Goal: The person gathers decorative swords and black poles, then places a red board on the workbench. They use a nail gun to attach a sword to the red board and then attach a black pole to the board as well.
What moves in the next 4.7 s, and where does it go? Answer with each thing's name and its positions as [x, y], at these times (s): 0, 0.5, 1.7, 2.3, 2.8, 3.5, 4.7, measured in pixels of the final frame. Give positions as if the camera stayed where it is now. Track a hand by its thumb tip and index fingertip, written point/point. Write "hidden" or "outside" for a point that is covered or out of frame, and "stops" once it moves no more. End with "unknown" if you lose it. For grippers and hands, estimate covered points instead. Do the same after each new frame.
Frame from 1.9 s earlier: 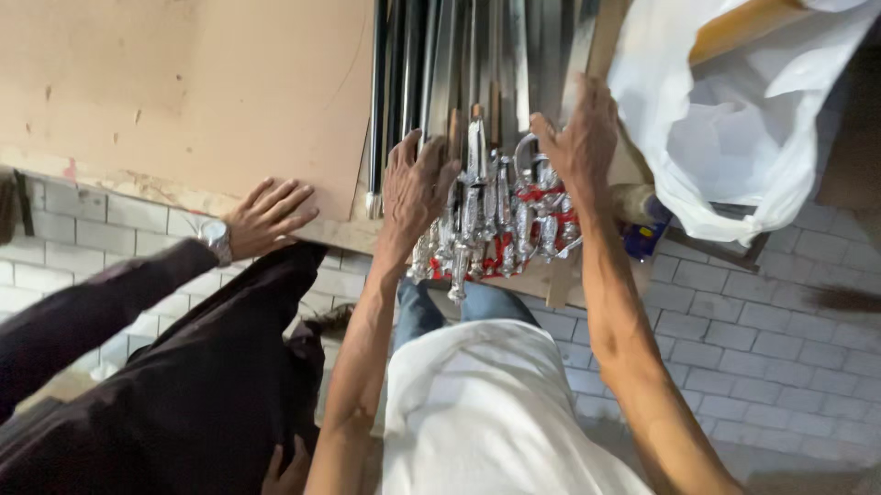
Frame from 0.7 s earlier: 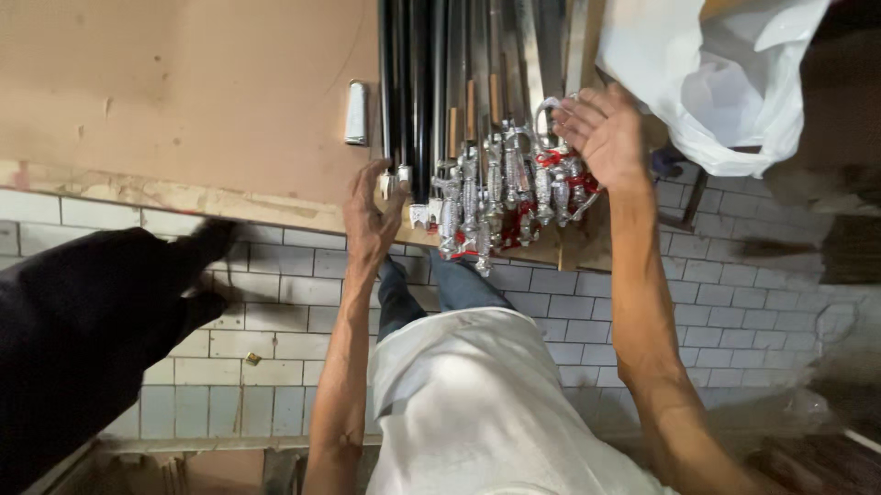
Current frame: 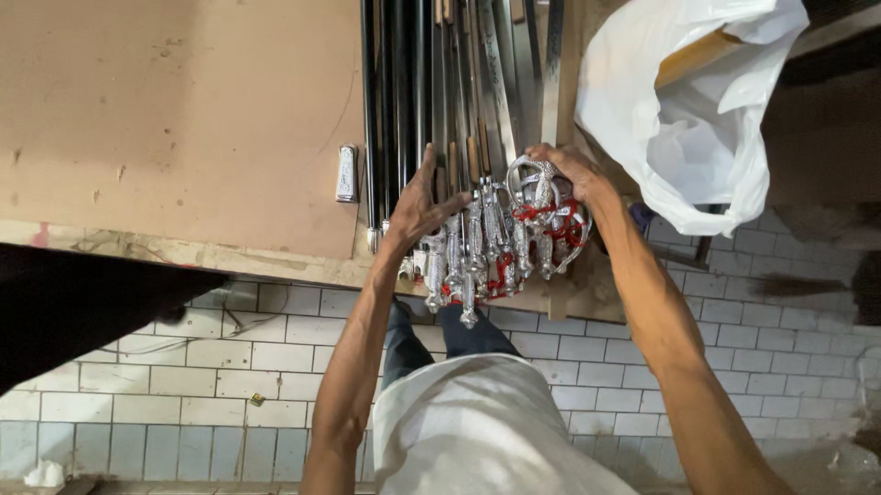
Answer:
bundle of decorative swords with silver hilts: [489, 117] [494, 129] [500, 124] [495, 123] [538, 131] [505, 124] [491, 167]
left hand: [476, 200]/[426, 136] [510, 216]/[452, 146] [479, 142]/[439, 141] [454, 147]/[472, 174] [532, 183]/[520, 148] [459, 178]/[476, 194] [447, 264]/[455, 234]
right hand: [527, 153]/[527, 154] [532, 156]/[528, 156] [543, 155]/[547, 153] [555, 165]/[553, 166] [602, 176]/[586, 179] [562, 195]/[553, 196] [540, 252]/[527, 258]

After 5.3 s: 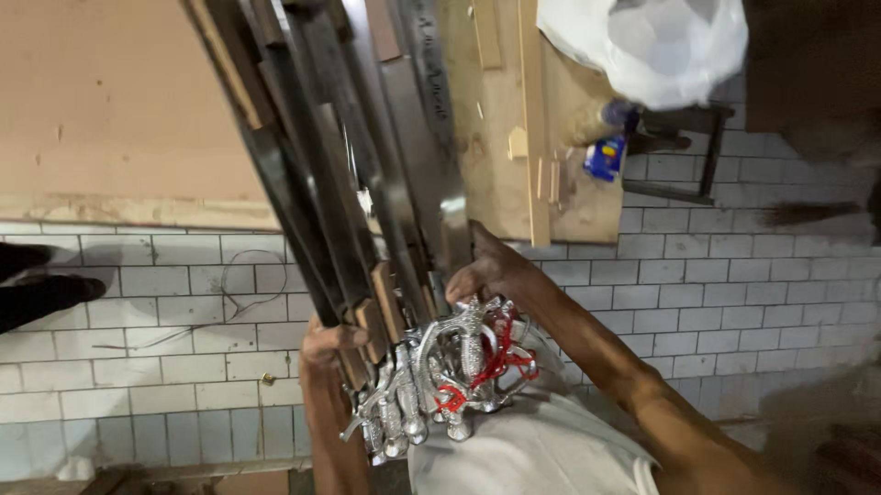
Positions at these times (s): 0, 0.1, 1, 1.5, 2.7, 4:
bundle of decorative swords with silver hilts: [372, 179] [357, 206] outside outside outside outside
left hand: [357, 337]/[369, 296] [349, 370]/[359, 319] outside outside outside outside
right hand: [458, 276]/[455, 218] [445, 317]/[425, 242] outside [221, 403]/[224, 396] outside outside

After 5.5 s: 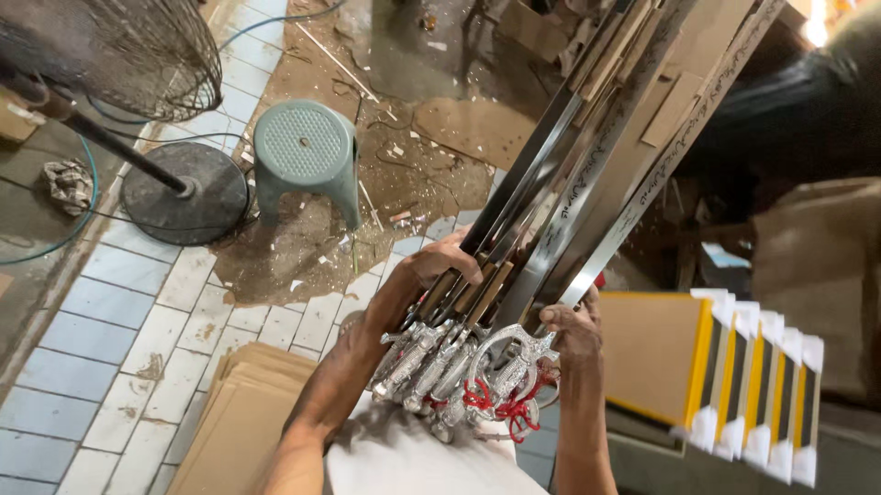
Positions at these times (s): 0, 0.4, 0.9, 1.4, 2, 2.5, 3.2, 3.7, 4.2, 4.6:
bundle of decorative swords with silver hilts: [585, 179] [563, 22] outside outside outside outside outside outside outside outside
left hand: [472, 276]/[498, 228] [473, 131]/[479, 97] outside outside outside outside outside outside outside outside
right hand: [565, 307]/[580, 279] [547, 169]/[565, 144] outside outside outside outside outside outside outside outside

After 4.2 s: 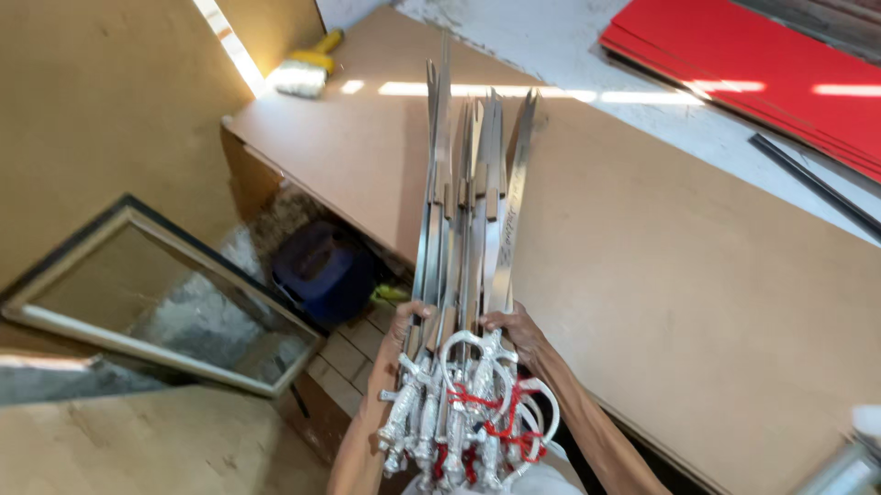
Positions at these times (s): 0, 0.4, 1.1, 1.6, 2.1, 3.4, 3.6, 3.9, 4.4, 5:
bundle of decorative swords with silver hilts: [465, 247] [431, 128] [381, 80] [367, 52] [360, 41] [435, 124] hidden hidden hidden hidden
left hand: [416, 317]/[431, 324] [394, 188]/[411, 201] [368, 119]/[383, 131] [382, 194]/[380, 158] [368, 148]/[366, 128] [517, 310]/[529, 297] [585, 472]/[601, 468] outside outside outside
right hand: [482, 315]/[486, 295] [452, 218]/[448, 209] [412, 153]/[413, 154] [415, 144]/[436, 135] [395, 108]/[426, 101] [494, 325]/[519, 315] [556, 460]/[580, 455] outside outside outside

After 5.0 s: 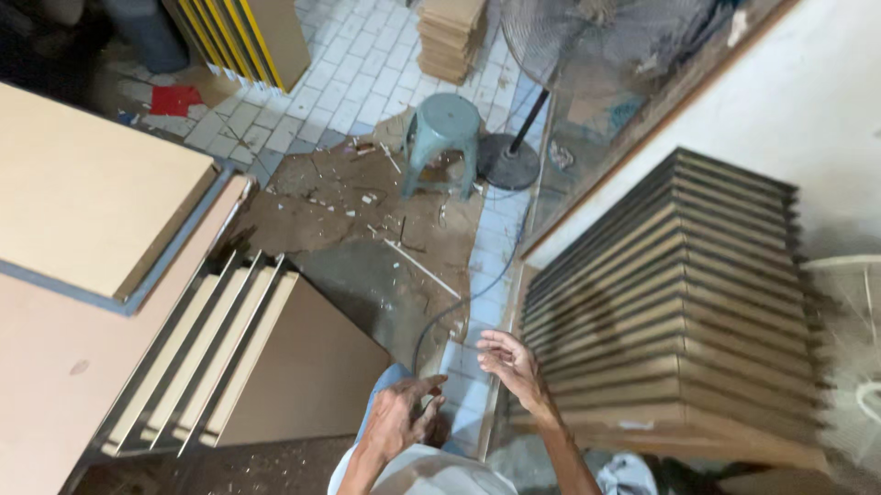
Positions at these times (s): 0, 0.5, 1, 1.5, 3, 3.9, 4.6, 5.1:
left hand: [436, 401]/[442, 378] [417, 186]/[417, 180] [361, 74]/[365, 73] outside outside outside outside outside
right hand: [483, 357]/[483, 334] [459, 184]/[457, 170] [388, 76]/[391, 60] outside outside outside outside outside

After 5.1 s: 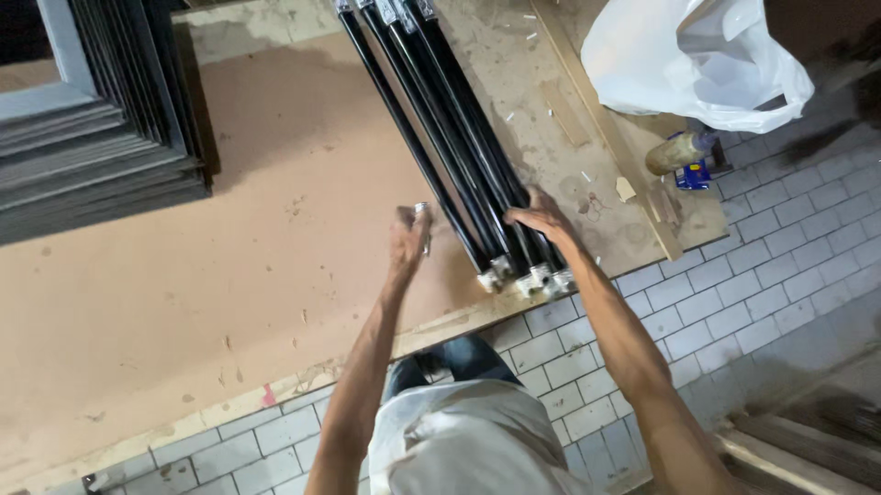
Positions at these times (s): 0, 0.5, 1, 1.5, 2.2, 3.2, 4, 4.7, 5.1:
bundle of black poles with silver tips: [447, 138] [462, 175] [449, 169] [430, 190] [221, 397] outside outside outside hidden
small silver ornamental sleeve: [423, 227] [440, 219] [438, 239] [431, 294] outside outside outside outside outside
left hand: [425, 203]/[425, 212] [456, 201]/[448, 222] [458, 232]/[447, 223] [448, 298]/[408, 271] outside outside outside outside outside
right hand: [501, 217]/[516, 183] [481, 218]/[468, 194] [465, 254]/[449, 219] [430, 277]/[417, 277] [343, 491]/[294, 452] outside outside outside outside

